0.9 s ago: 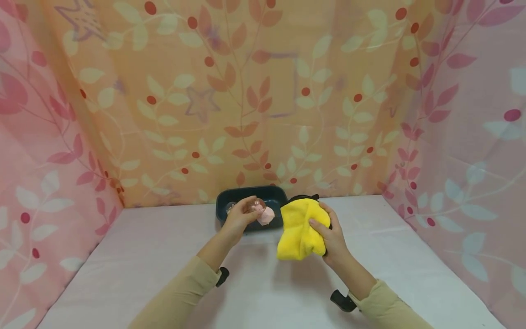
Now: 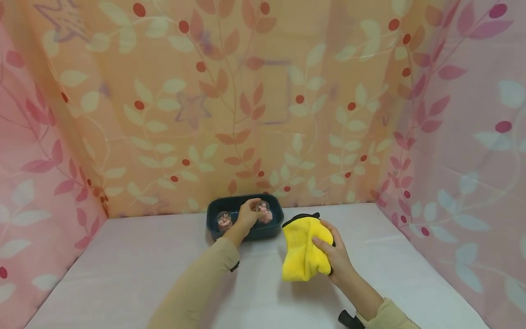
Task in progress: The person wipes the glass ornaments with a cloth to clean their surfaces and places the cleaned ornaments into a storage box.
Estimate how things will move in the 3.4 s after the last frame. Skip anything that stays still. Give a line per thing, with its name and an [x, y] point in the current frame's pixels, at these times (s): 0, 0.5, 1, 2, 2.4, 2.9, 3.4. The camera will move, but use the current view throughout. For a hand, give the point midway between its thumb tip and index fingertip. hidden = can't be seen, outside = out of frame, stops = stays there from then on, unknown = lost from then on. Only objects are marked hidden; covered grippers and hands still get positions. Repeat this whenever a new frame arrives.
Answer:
yellow cloth with black trim: [307, 247] [306, 249] [308, 250] [308, 253] [307, 253] [305, 254] [284, 262]
left hand: [262, 208] [266, 211] [267, 215] [270, 210] [266, 209] [263, 205] [243, 206]
right hand: [316, 230] [316, 233] [318, 233] [317, 235] [316, 235] [314, 235] [286, 241]

